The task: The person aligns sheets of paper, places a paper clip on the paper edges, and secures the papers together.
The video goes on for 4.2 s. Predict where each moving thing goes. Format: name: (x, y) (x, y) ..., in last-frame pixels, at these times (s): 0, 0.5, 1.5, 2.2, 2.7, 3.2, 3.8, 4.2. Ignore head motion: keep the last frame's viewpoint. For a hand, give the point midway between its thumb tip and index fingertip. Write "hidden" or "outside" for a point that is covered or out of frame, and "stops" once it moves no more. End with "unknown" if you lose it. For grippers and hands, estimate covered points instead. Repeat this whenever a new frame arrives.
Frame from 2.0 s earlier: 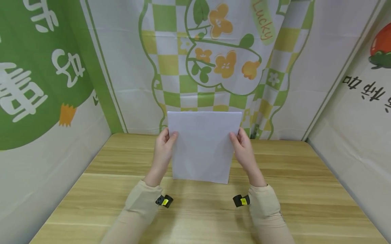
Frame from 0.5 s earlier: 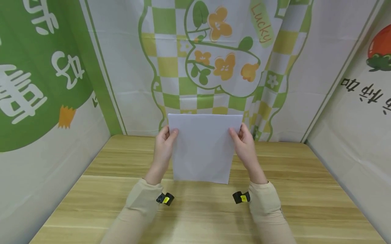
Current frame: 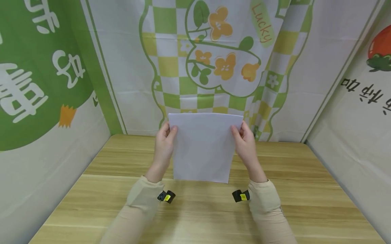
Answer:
left hand: (172, 124) (172, 123) (173, 117) (177, 114) (173, 117) stops
right hand: (226, 124) (226, 122) (227, 117) stops

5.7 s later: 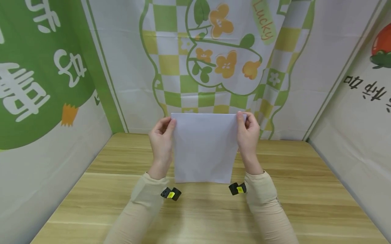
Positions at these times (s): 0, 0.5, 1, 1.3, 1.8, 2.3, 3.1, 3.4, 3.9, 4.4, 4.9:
right hand: (231, 115) (238, 117) (243, 120) (245, 123) (244, 129) (243, 134) (239, 142) (238, 144) (236, 146) stops

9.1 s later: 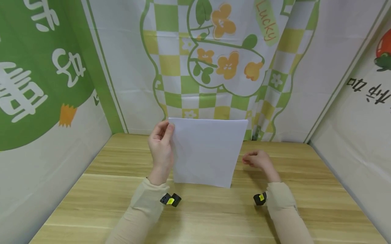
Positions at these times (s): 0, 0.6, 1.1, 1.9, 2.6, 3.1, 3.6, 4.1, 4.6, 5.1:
small pink paper clip: hidden (246, 155) (246, 153) (247, 151) (249, 149) stops
right hand: (238, 156) (239, 151) (239, 149) (240, 149) (241, 147) (242, 146) (245, 142) (243, 144) stops

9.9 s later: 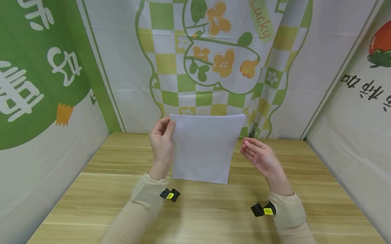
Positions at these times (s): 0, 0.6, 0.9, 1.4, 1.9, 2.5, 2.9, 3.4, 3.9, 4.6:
small pink paper clip: (245, 141) (241, 144) (241, 142) (240, 138) (239, 133) (236, 124) (234, 120) (230, 115) (227, 110) (219, 108)
right hand: (239, 141) (235, 142) (236, 141) (235, 137) (234, 130) (233, 122) (230, 118) (225, 111) (222, 106) (215, 104)

